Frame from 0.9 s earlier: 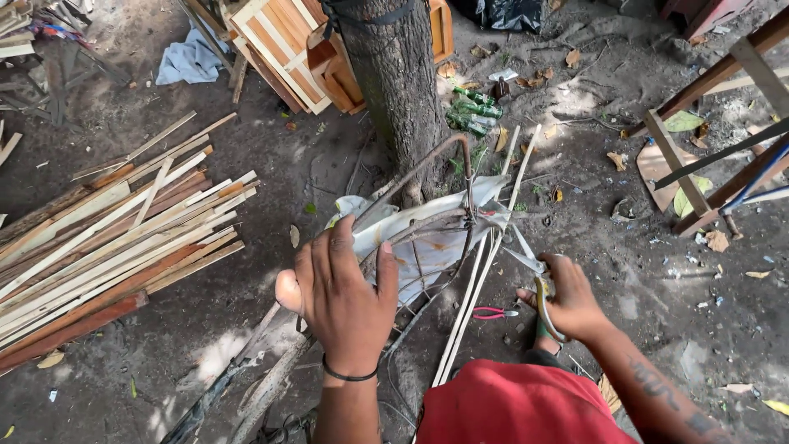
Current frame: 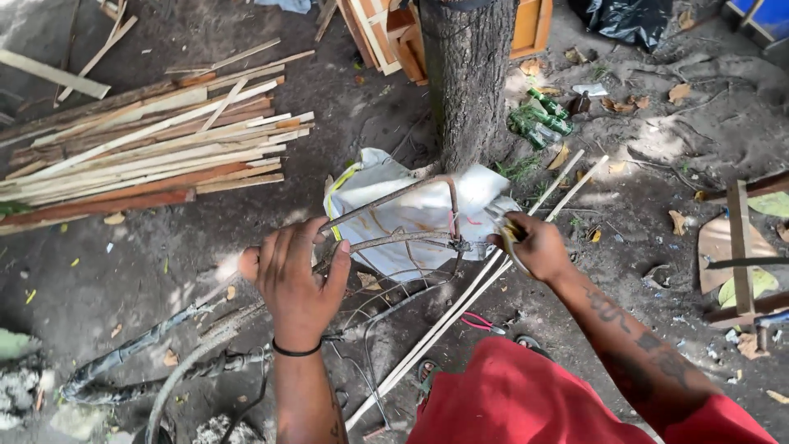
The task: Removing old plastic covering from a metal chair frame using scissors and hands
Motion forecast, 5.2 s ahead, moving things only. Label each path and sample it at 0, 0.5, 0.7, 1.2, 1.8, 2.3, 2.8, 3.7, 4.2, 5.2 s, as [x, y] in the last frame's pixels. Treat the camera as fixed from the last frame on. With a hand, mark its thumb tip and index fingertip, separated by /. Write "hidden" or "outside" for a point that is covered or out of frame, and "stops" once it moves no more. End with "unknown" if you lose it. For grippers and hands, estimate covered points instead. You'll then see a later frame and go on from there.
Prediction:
large scissors with yellow handles: [509, 237] [617, 114] [618, 162] [622, 258] [481, 243] [485, 229] [502, 194] [457, 250] [471, 232] [498, 216]
rust-stained white plastic sheet: [413, 220] [470, 143] [574, 87] [601, 188] stops
metal chair frame: [277, 314] [311, 337] [304, 335] [280, 324] [279, 341] [242, 324] [241, 316] [242, 295] [245, 292] [243, 314]
left hand: [344, 241]/[327, 224] [391, 266]/[376, 248] [373, 259]/[357, 246] [323, 226]/[312, 217] [332, 243]/[321, 225] [320, 233]/[301, 215] [312, 221]/[297, 212] [303, 209]/[288, 203] [300, 204]/[290, 206] [296, 205]/[287, 221]
right hand: [489, 241]/[497, 223] [592, 111]/[602, 106] [716, 48]/[715, 41] [605, 262]/[604, 249] [451, 251]/[463, 230] [454, 238]/[471, 223] [475, 193]/[492, 176] [438, 252]/[447, 240] [444, 231]/[451, 234] [483, 217]/[483, 226]

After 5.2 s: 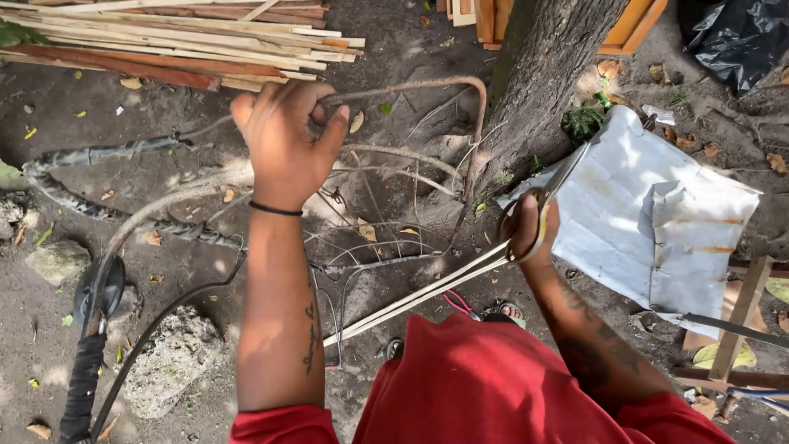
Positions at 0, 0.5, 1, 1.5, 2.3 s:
large scissors with yellow handles: [542, 203] [533, 112] [523, 90] [554, 117] [631, 101]
metal chair frame: [253, 210] [265, 216] [265, 213] [269, 208] [268, 196]
left hand: [344, 111]/[329, 126] [384, 208]/[377, 202] [476, 209]/[468, 221] [435, 173]/[434, 164] [436, 170]/[438, 164]
right hand: [527, 199]/[520, 209] [478, 130]/[494, 120] [469, 119]/[474, 95] [492, 146]/[519, 120] [567, 111]/[604, 99]

